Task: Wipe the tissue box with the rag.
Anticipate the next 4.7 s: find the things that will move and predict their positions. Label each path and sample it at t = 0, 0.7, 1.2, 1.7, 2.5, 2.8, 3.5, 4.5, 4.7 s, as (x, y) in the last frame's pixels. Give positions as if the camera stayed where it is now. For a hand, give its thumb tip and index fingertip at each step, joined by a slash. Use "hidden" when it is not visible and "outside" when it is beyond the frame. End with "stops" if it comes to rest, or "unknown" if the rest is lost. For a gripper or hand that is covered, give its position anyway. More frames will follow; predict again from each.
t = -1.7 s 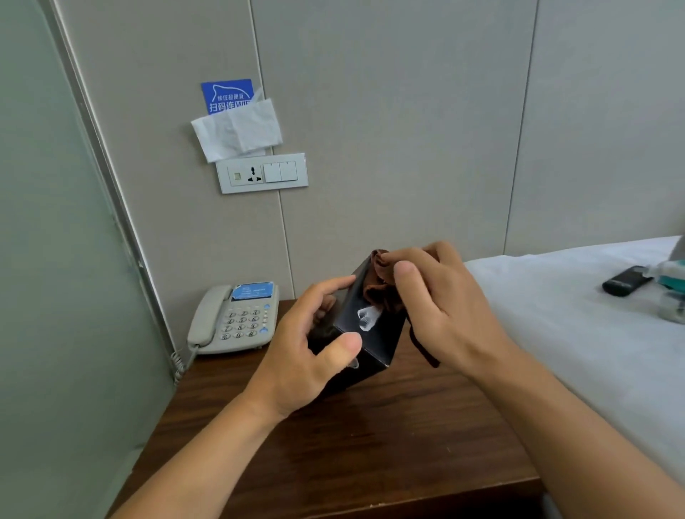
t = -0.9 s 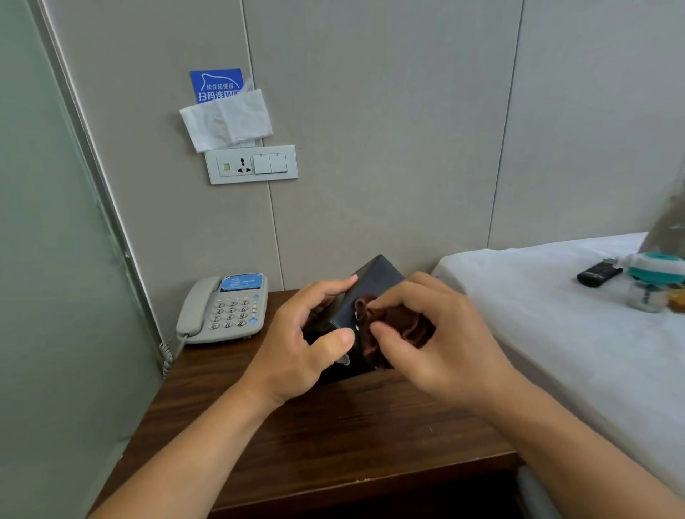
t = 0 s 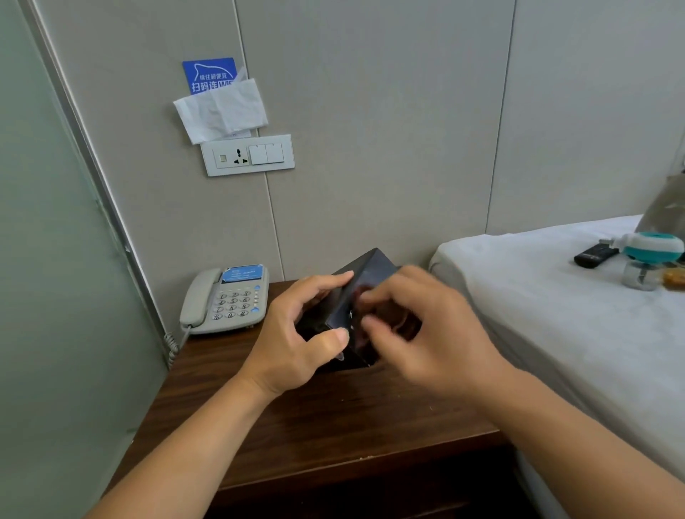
black tissue box: (348, 308) (341, 302) (339, 299) (348, 302) (350, 302) (347, 304) (348, 306) (323, 313) (324, 336)
brown rag: (387, 319) (379, 320) (381, 325) (398, 324) (396, 309) (416, 290) (391, 321) (411, 307) (413, 309)
left hand: (342, 326)/(346, 273) (346, 329)/(342, 270) (342, 324)/(340, 267) (347, 325)/(344, 269) (341, 323)/(345, 270) (339, 325)/(345, 272) (337, 344)/(336, 273) (283, 364)/(292, 313) (290, 368)/(296, 323)
right hand: (367, 317)/(368, 305) (359, 325)/(362, 312) (364, 321)/(357, 308) (377, 319)/(371, 309) (380, 306)/(380, 295) (400, 264)/(397, 262) (370, 342)/(378, 290) (394, 271)/(398, 269) (392, 275)/(398, 266)

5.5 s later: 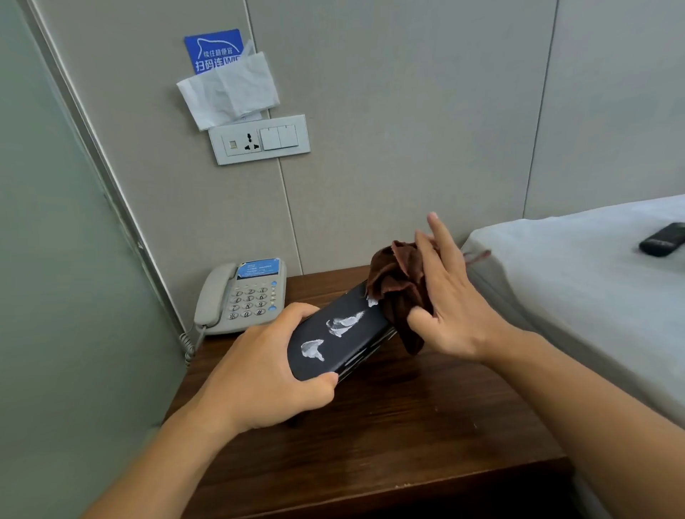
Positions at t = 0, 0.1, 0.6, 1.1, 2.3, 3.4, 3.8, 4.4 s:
black tissue box: (351, 332) (350, 330) (344, 334) (349, 331) (351, 350) (351, 357) (369, 349) (364, 347)
brown rag: (401, 287) (404, 288) (430, 291) (422, 276) (379, 326) (379, 332) (429, 281) (404, 295)
left hand: (338, 385)/(330, 319) (337, 382)/(328, 321) (328, 396)/(330, 305) (335, 404)/(334, 308) (351, 419)/(352, 317) (354, 425)/(361, 322) (360, 437)/(355, 316) (358, 431)/(336, 292)
right hand: (414, 304)/(418, 236) (416, 309)/(420, 229) (419, 289)/(425, 269) (408, 287)/(402, 256) (362, 339)/(365, 312) (374, 359)/(372, 296) (419, 286)/(426, 252) (391, 308)/(393, 264)

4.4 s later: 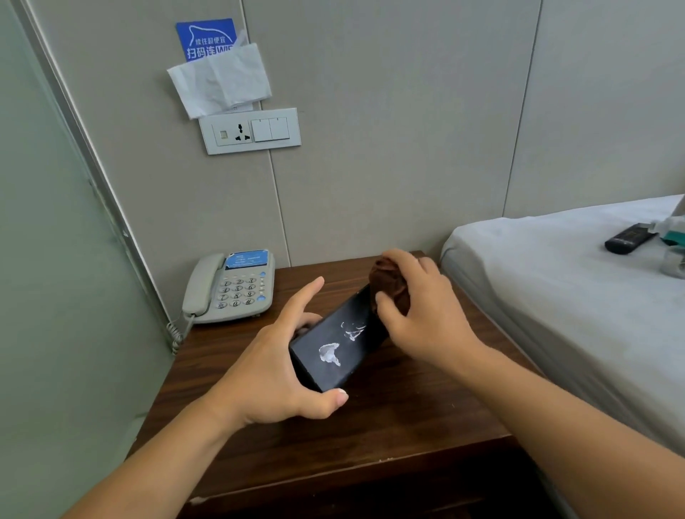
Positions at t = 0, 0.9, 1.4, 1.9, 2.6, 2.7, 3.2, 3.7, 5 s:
black tissue box: (352, 331) (345, 329) (346, 323) (332, 319) (351, 305) (351, 302) (334, 328) (339, 311) (370, 335)
brown rag: (390, 285) (387, 296) (377, 303) (353, 326) (352, 356) (353, 355) (354, 330) (353, 344) (423, 311)
left hand: (345, 409)/(327, 279) (344, 397)/(326, 281) (347, 391)/(328, 293) (340, 388)/(329, 294) (338, 390)/(338, 306) (336, 388)/(338, 305) (344, 388)/(340, 309) (340, 389)/(338, 307) (355, 415)/(359, 315)
right hand: (377, 296)/(381, 255) (372, 296)/(383, 265) (359, 302)/(382, 279) (337, 332)/(355, 293) (342, 365)/(328, 344) (336, 354)/(327, 335) (340, 326)/(334, 302) (335, 344)/(333, 320) (406, 290)/(416, 282)

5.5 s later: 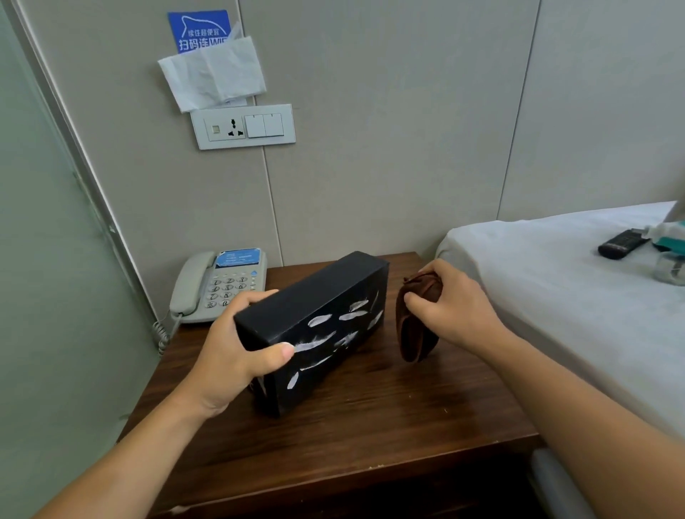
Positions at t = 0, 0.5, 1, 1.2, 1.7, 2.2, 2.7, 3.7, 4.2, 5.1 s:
black tissue box: (319, 330) (307, 334) (308, 323) (309, 315) (336, 323) (340, 333) (321, 336) (312, 342) (311, 319) (304, 318)
brown rag: (417, 314) (391, 325) (373, 326) (376, 319) (362, 349) (385, 351) (399, 350) (405, 335) (401, 297) (383, 301)
left hand: (294, 356)/(282, 300) (300, 356)/(283, 295) (323, 349)/(293, 279) (336, 344)/(304, 268) (350, 408)/(341, 294) (325, 422)/(334, 313) (289, 425)/(331, 326) (318, 425)/(329, 328) (323, 380)/(322, 292) (334, 366)/(324, 284)
right hand: (406, 295)/(416, 280) (376, 307)/(386, 294) (361, 311)/(366, 291) (365, 302)/(370, 279) (325, 389)/(342, 309) (354, 383)/(368, 307) (375, 376)/(380, 325) (379, 348)/(395, 305) (379, 298)/(401, 265) (372, 295)/(372, 264)

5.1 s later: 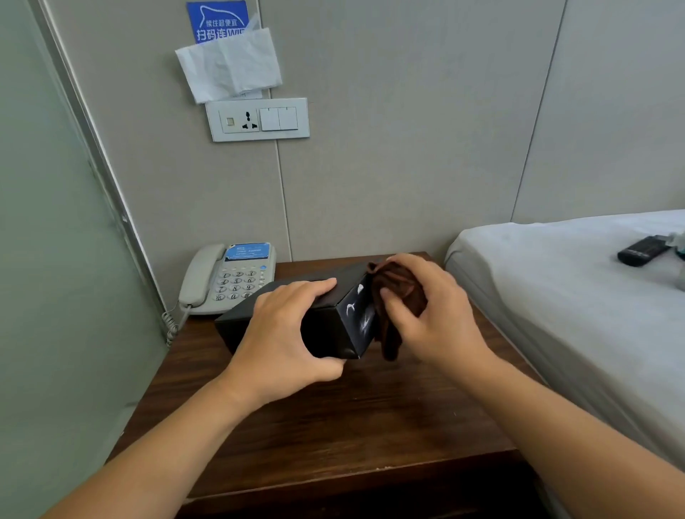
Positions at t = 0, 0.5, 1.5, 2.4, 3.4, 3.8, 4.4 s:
black tissue box: (315, 315) (317, 317) (303, 316) (294, 319) (296, 310) (297, 315) (295, 316)
brown rag: (396, 301) (394, 312) (377, 331) (372, 328) (356, 340) (382, 322) (368, 351)
left hand: (344, 365)/(336, 281) (350, 366)/(342, 280) (342, 375)/(337, 290) (348, 373)/(331, 286) (335, 346)/(309, 263) (337, 360)/(325, 271) (344, 373)/(330, 277)
right hand: (385, 295)/(386, 262) (383, 296)/(380, 274) (361, 315)/(363, 302) (357, 308)/(366, 304) (354, 320)/(359, 300) (370, 302)/(374, 293) (356, 329)/(358, 315)

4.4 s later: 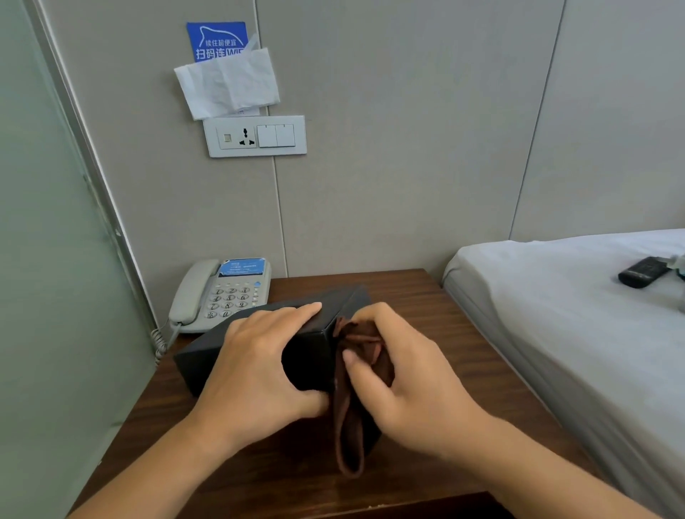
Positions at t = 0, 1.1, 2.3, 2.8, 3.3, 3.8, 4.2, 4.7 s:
black tissue box: (284, 340) (278, 335) (313, 309) (279, 315) (272, 348) (294, 376) (295, 382) (295, 382)
brown rag: (360, 380) (403, 331) (409, 328) (380, 331) (372, 332) (366, 330) (353, 344) (324, 351)
left hand: (335, 402)/(322, 298) (371, 337)/(341, 272) (300, 300)/(231, 233) (238, 305)/(192, 254) (230, 351)/(188, 329) (246, 421)/(197, 396) (242, 409)/(216, 317) (238, 435)/(228, 320)
right hand: (347, 355)/(349, 340) (384, 328)/(404, 294) (398, 310)/(416, 293) (366, 319)/(382, 297) (357, 316)/(373, 297) (343, 327)/(349, 296) (348, 329)/(329, 292) (312, 365)/(302, 341)

